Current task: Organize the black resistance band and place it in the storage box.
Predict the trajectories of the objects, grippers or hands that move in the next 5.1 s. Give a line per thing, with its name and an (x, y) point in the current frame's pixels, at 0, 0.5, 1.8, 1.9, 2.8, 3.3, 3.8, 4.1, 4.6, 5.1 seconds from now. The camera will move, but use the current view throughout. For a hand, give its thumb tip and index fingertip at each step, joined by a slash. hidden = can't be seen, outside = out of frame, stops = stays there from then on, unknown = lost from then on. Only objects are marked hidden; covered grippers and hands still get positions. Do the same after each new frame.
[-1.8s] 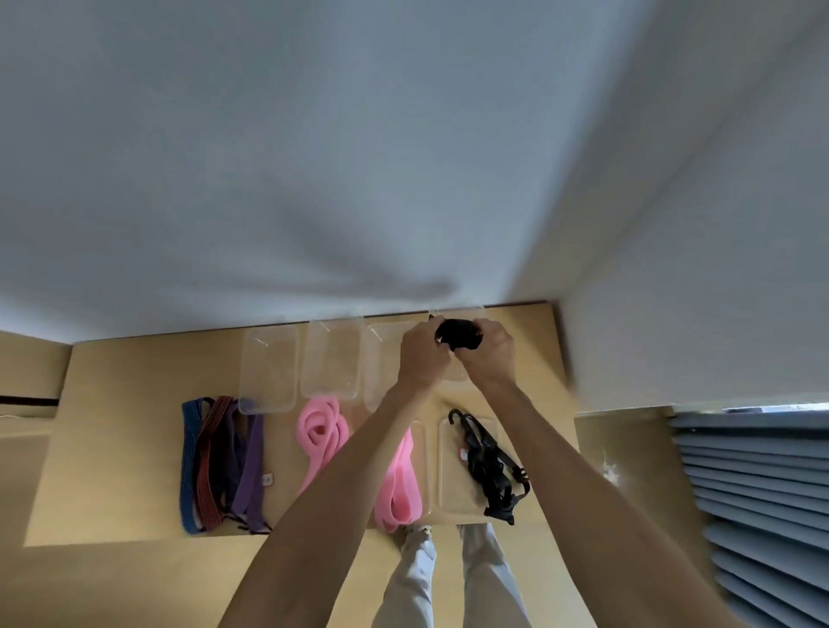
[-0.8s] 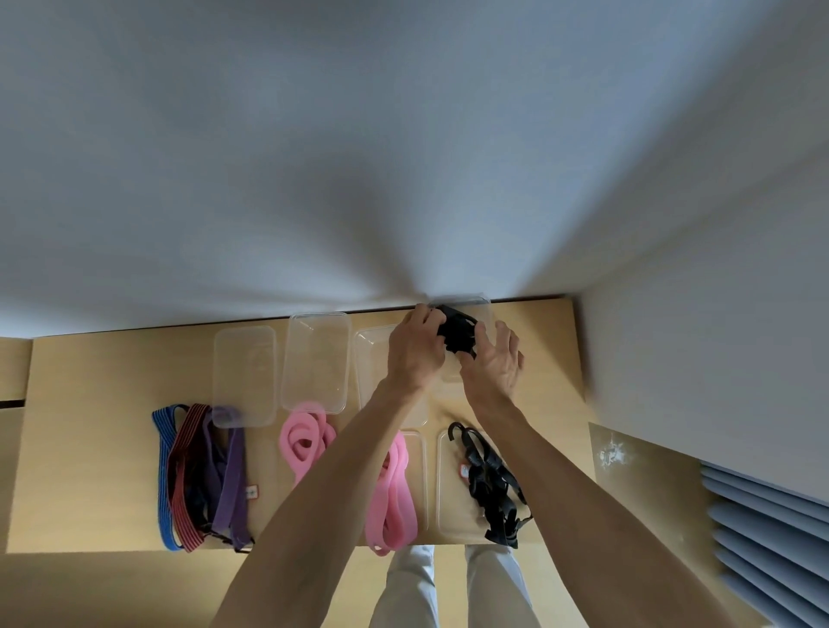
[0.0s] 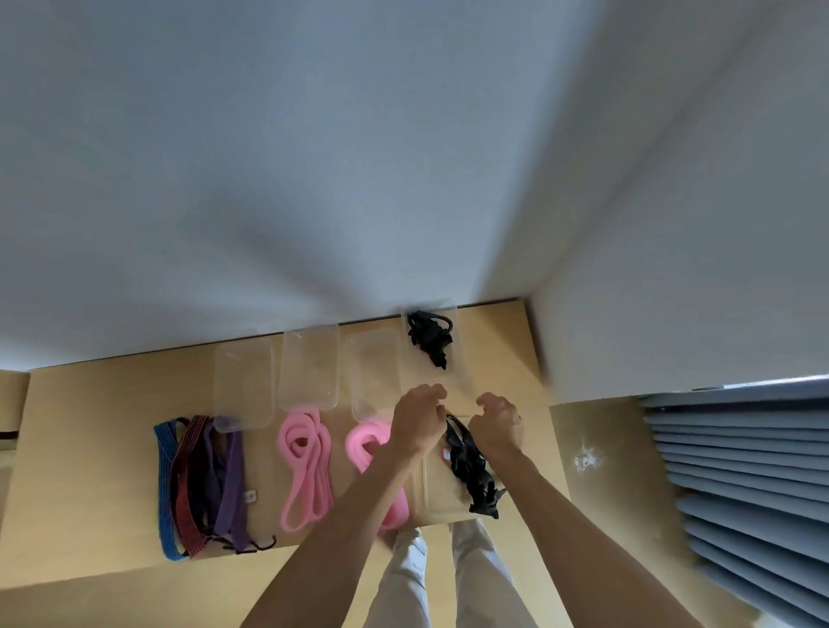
black resistance band: (470, 466) (461, 470) (441, 357) (434, 351) (457, 508) (305, 512) (305, 534) (267, 486) (329, 505) (266, 458)
left hand: (433, 402)/(443, 395) (442, 438)/(445, 452) (350, 380)/(378, 390) (326, 367)/(360, 378) (399, 558)/(379, 626) (172, 533)/(181, 586) (216, 594)/outside (174, 505)/(178, 554) (264, 545)/(260, 583) (235, 521)/(238, 573)
right hand: (486, 422)/(477, 403) (471, 456)/(472, 440) (406, 414)/(418, 374) (397, 424)/(410, 358) (425, 575)/(399, 513) outside/(237, 576) (270, 527)/(243, 511) (248, 608)/(268, 599) (273, 531)/(274, 511) (304, 505)/(294, 515)

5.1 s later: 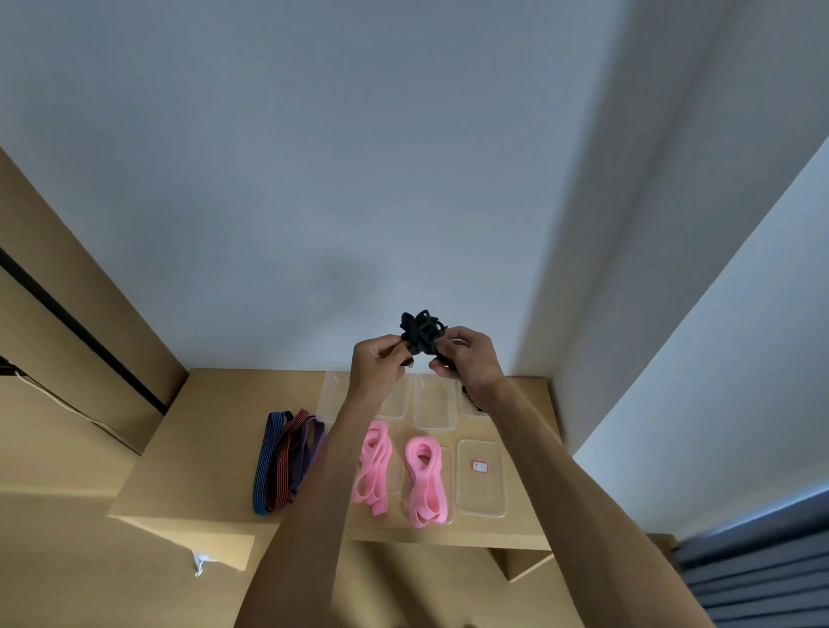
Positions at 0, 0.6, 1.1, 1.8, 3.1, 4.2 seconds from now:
black resistance band: (422, 333) (401, 357) (417, 328) (450, 368) (434, 364) (458, 402)
left hand: (408, 350)/(412, 360) (372, 376)/(379, 383) (392, 345)/(403, 351) (416, 364)/(424, 370) (428, 369)/(415, 379) (445, 395)/(454, 383)
right hand: (439, 348)/(436, 348) (419, 371)/(417, 370) (419, 345)/(416, 342) (432, 340)/(440, 352) (442, 351)/(435, 353) (465, 402)/(467, 393)

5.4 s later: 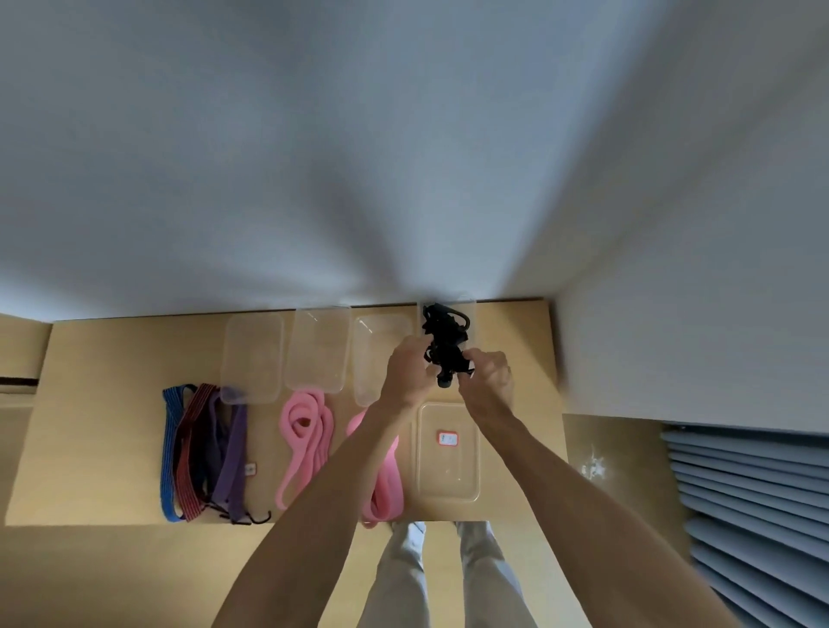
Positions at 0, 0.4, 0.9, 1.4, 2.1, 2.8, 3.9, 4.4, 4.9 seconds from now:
black resistance band: (444, 321) (444, 321) (444, 321) (444, 321) (444, 321) (444, 321) (447, 362) stops
black resistance band: (447, 359) (445, 354) (445, 350) (450, 346) (448, 361) (448, 361) (457, 401) stops
clear plastic storage box: (447, 341) (447, 341) (447, 341) (447, 341) (443, 341) (444, 343) (453, 382) stops
clear lid with red label: (448, 451) (448, 451) (448, 451) (448, 451) (448, 451) (458, 452) (491, 389) (455, 377) (452, 381)
left hand: (433, 367)/(434, 351) (426, 361)/(428, 347) (424, 361)/(429, 352) (446, 337)/(448, 307) (416, 362)/(425, 361) (432, 446)/(434, 438) (435, 425)/(443, 422) (419, 388)/(424, 394) (417, 387)/(422, 389)
right hand: (469, 375)/(462, 359) (463, 374)/(460, 373) (465, 372)/(462, 368) (444, 361)/(446, 331) (492, 378)/(489, 359) (494, 449)/(488, 434) (522, 387)/(528, 377) (497, 378)/(490, 361) (492, 374)/(488, 356)

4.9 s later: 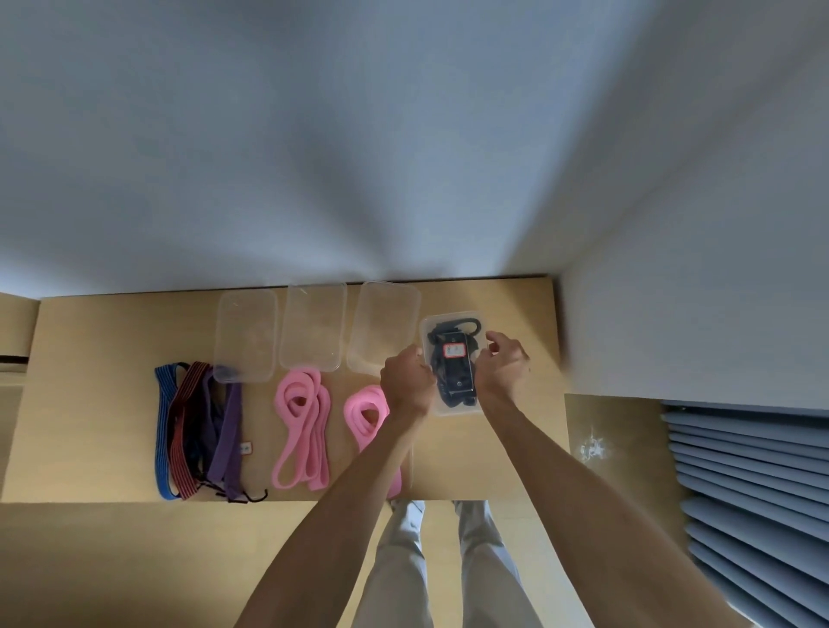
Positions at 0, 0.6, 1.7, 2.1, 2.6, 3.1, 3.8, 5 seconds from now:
black resistance band: (452, 338) (454, 335) (458, 339) (456, 342) (456, 341) (468, 352) (463, 351) (456, 322)
black resistance band: (455, 382) (455, 380) (454, 380) (451, 384) (450, 384) (451, 392) (452, 392) (454, 364)
clear plastic storage box: (453, 364) (456, 361) (458, 360) (455, 364) (454, 364) (461, 376) (458, 376) (454, 346)
clear lid with red label: (453, 360) (457, 356) (458, 355) (457, 358) (456, 359) (462, 372) (461, 372) (454, 343)
left hand: (417, 366)/(422, 368) (432, 364)/(427, 370) (419, 389)/(422, 388) (423, 393)/(417, 389) (424, 395)/(416, 394) (414, 404)/(414, 394) (426, 360)/(427, 356) (446, 375)/(448, 338)
right hand: (495, 353)/(491, 335) (495, 360)/(492, 347) (494, 394)/(493, 392) (485, 400)/(487, 399) (484, 397)/(495, 393) (477, 418)/(491, 415) (494, 375)/(496, 355) (458, 375)/(466, 336)

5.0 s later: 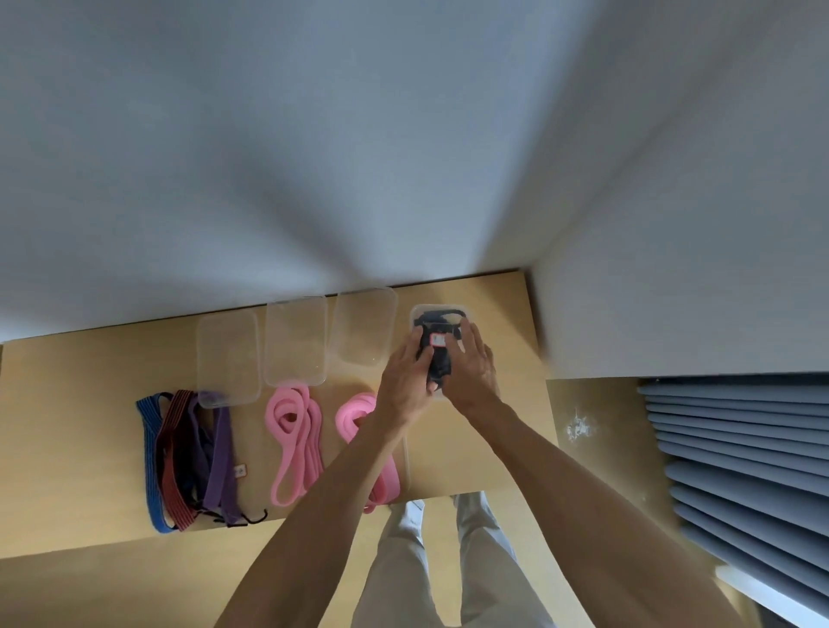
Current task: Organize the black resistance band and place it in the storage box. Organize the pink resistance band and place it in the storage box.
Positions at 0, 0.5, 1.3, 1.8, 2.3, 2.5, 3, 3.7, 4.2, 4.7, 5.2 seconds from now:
black resistance band: (438, 325) (436, 306) stops
black resistance band: (439, 365) (440, 348) (436, 340) stops
clear plastic storage box: (438, 348) (437, 327) (428, 344) stops
clear lid with red label: (438, 346) (437, 321) (428, 338) stops
pink figure-eight resistance band: (359, 422) (359, 422) (359, 422) (358, 446) (357, 456) (349, 469) (287, 432) (218, 459) (188, 413) (211, 421) (203, 373)
left hand: (433, 377)/(431, 341) (429, 364)/(431, 340) (344, 417)/(341, 397) (335, 424)/(334, 441) (344, 434)/(349, 434) (334, 448)/(343, 443) (256, 446)/(267, 422) (164, 426)/(154, 401) (82, 428)/(38, 425) (230, 443)/(220, 409) (158, 377)/(164, 375)
right hand: (445, 376)/(449, 338) (451, 363)/(450, 325) (397, 419)/(389, 405) (362, 431)/(374, 421) (365, 442)/(371, 433) (357, 447)/(363, 441) (322, 436)/(317, 436) (111, 416)/(182, 423) (280, 399)/(266, 399) (215, 394)/(196, 423) (242, 387)/(268, 365)

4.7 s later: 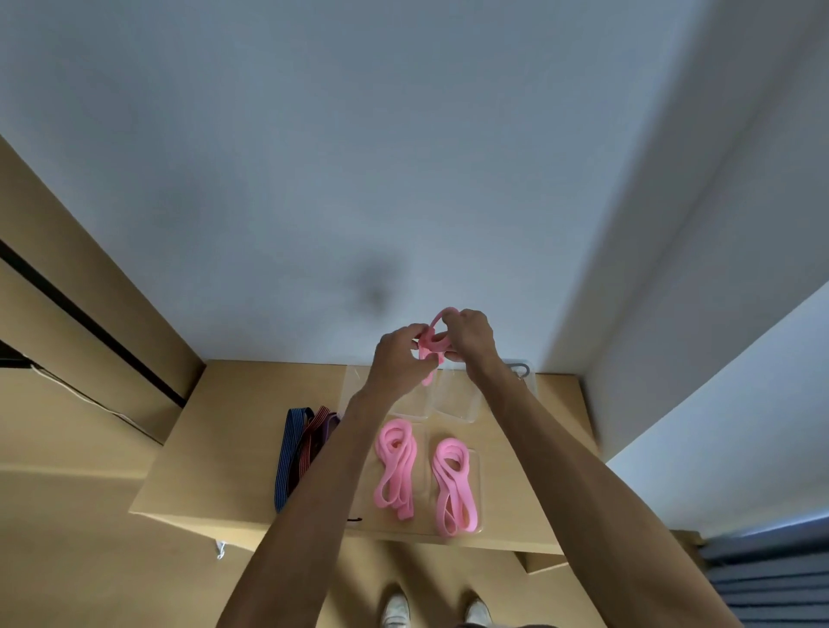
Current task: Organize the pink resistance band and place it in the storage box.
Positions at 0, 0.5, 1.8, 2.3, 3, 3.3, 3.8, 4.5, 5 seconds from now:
pink figure-eight resistance band: (434, 343) (421, 332) (412, 343) (413, 331) (424, 331) (422, 336) (434, 333) (431, 363) (433, 376)
left hand: (441, 355)/(434, 343) (405, 327)/(407, 327) (376, 341)/(370, 342) (417, 330)/(406, 331) (425, 325)/(423, 337) (421, 335)/(418, 342) (385, 332)/(393, 328) (428, 379)/(427, 369) (432, 387)/(435, 380)
right hand: (450, 322)/(441, 330) (446, 336)/(450, 339) (462, 321)/(470, 319) (421, 323)/(430, 318) (424, 307)/(424, 337) (438, 328)/(426, 343) (481, 345)/(472, 335) (466, 333)/(455, 335) (439, 377)/(455, 365)

